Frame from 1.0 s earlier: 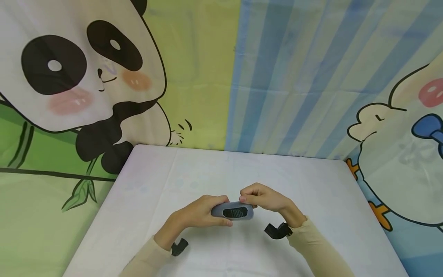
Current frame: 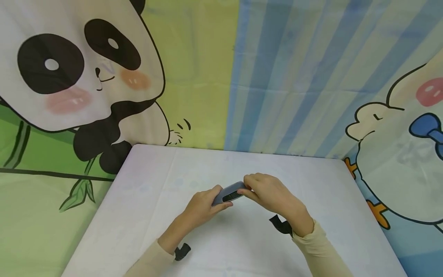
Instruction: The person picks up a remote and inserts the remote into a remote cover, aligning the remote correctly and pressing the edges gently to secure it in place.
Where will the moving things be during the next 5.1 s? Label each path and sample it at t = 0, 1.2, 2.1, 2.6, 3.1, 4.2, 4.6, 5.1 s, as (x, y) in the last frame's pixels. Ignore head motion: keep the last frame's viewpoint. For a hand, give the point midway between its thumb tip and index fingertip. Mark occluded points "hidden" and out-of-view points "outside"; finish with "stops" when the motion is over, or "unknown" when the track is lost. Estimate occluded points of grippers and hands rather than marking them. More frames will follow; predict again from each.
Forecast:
remote in blue-gray cover: (229, 194) (229, 193) (232, 200) (236, 196) (237, 189) (233, 184) (236, 185) (235, 175)
left hand: (225, 204) (226, 201) (234, 200) (237, 200) (227, 200) (228, 184) (231, 185) (229, 173)
right hand: (244, 195) (243, 198) (245, 187) (237, 188) (237, 187) (243, 184) (241, 184) (238, 173)

